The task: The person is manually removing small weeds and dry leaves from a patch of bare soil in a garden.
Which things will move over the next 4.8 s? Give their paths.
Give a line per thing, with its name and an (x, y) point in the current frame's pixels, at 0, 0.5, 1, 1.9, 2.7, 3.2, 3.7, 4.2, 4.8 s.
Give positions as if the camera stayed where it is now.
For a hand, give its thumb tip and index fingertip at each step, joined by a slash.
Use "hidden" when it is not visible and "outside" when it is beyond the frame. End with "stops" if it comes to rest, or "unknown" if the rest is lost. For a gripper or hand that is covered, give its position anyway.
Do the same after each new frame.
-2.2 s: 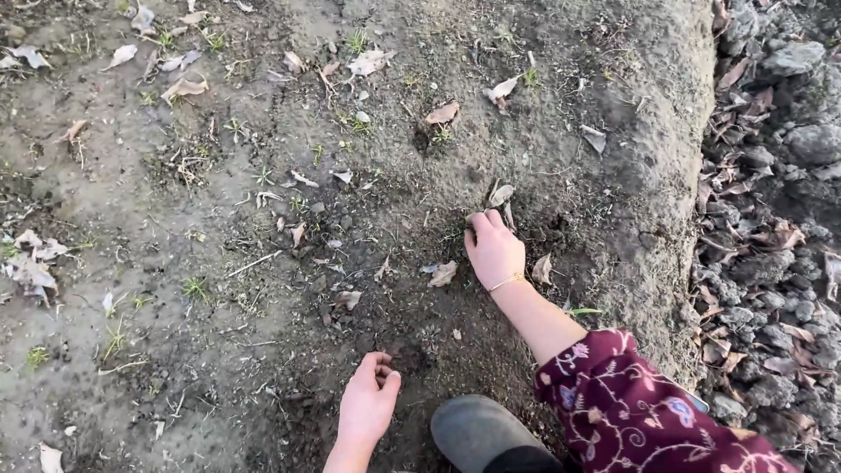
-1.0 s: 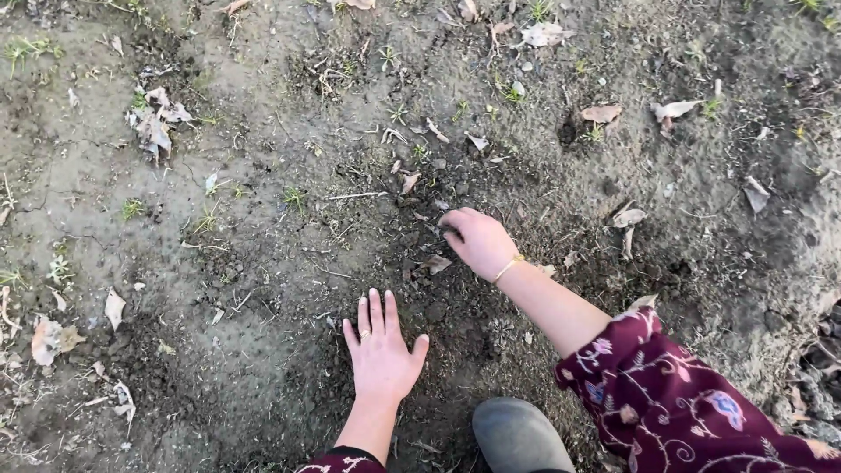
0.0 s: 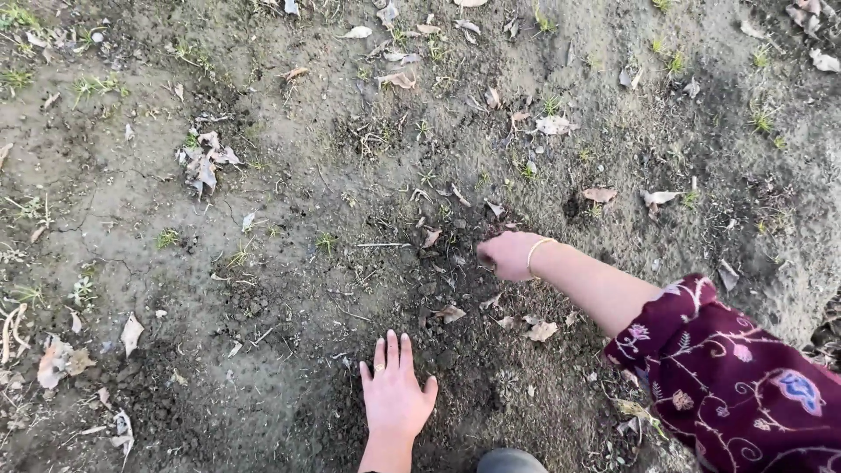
bunch of green weeds with soil: (455, 251) (452, 237) (454, 216) (466, 199) hidden hidden hidden (548, 172) (550, 168)
left hand: (434, 376)/(403, 335) (434, 376)/(403, 335) (434, 377)/(403, 336) (434, 381)/(401, 336) (430, 387)/(396, 338) (429, 393)/(391, 341) stops
right hand: (507, 267)/(485, 272) (452, 242)/(455, 240) (450, 224)/(444, 216) (455, 199)/(454, 204) (543, 165)/(543, 172) (522, 167)/(529, 178) (542, 164)/(542, 181) (543, 172)/(539, 162) (551, 168)/(545, 167)

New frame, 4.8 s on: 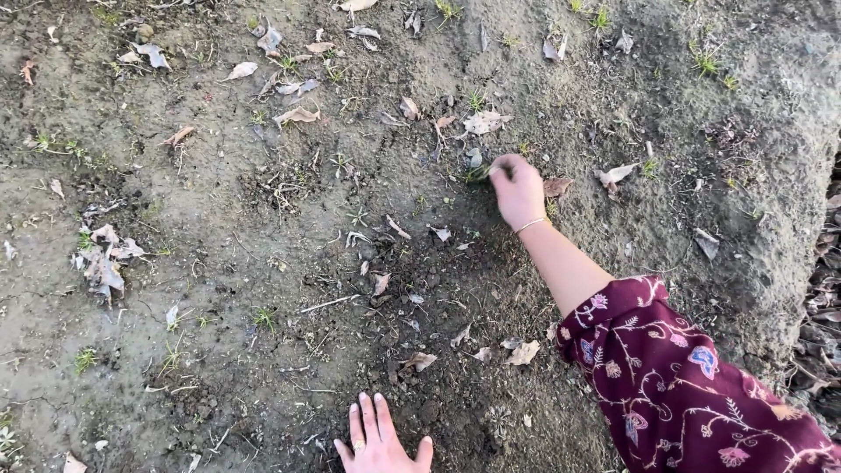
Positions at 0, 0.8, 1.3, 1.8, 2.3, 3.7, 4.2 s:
bunch of green weeds with soil: (494, 172) (476, 237) (530, 230) (333, 392) hidden hidden hidden
left hand: (430, 440)/(375, 395) (428, 434)/(373, 394) (430, 433)/(376, 393) outside/(389, 450) outside outside outside
right hand: (495, 171)/(489, 171) (474, 236)/(479, 235) (521, 207)/(522, 204) (312, 393)/(302, 397) outside outside outside

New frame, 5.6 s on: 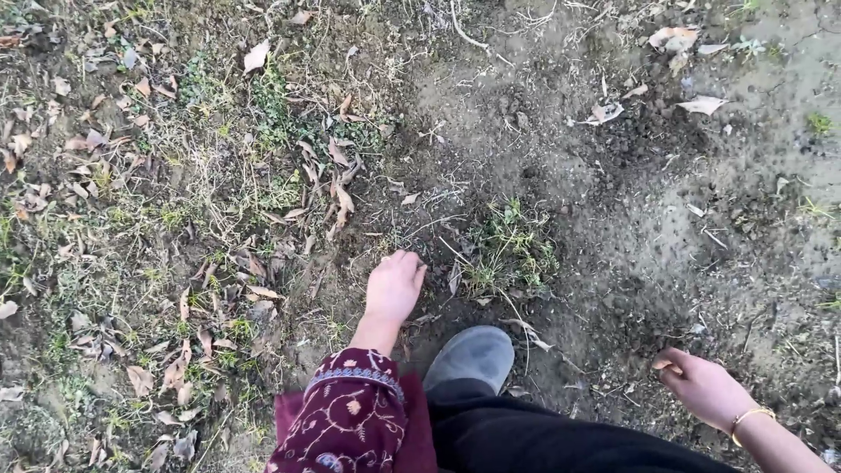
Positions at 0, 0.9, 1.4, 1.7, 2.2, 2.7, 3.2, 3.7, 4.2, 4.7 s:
small weed tuft with muddy roots: hidden hidden hidden hidden hidden (370, 240) (365, 245) (453, 184) (462, 178) (462, 178)
left hand: (424, 267)/(416, 275) (334, 328)/(324, 305) (339, 326)/(335, 329) (313, 312)/(313, 316) (445, 250)/(452, 225) (382, 255)/(368, 233) (372, 243)/(372, 244) (421, 240)/(428, 216) (433, 291)/(424, 289) (448, 255)/(442, 259)
right hand: (665, 371)/(653, 370) (667, 366)/(657, 364) (677, 375)/(664, 369) (673, 367)/(661, 364) (682, 375)/(668, 369) (676, 377)/(663, 370) (682, 384)/(669, 379) (675, 381)/(665, 381) (670, 381)/(661, 384) (674, 382)/(663, 388)

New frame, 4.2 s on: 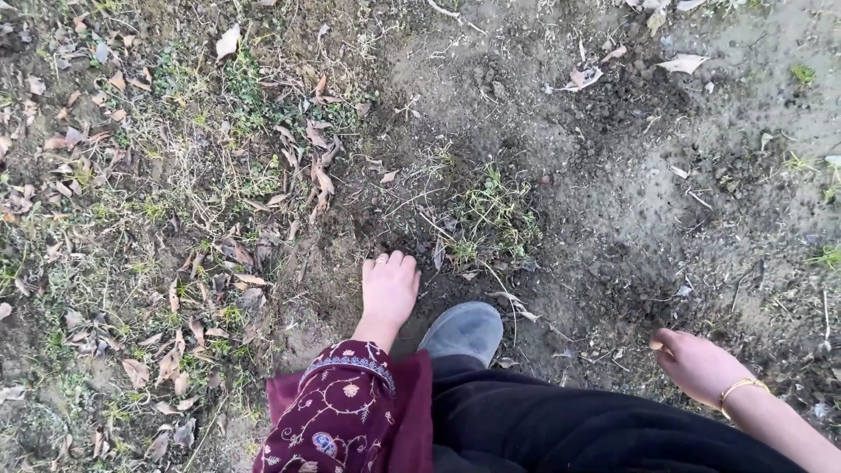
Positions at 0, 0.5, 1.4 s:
left hand: (418, 271)/(409, 270) (427, 231)/(422, 236) (357, 285)/(346, 272)

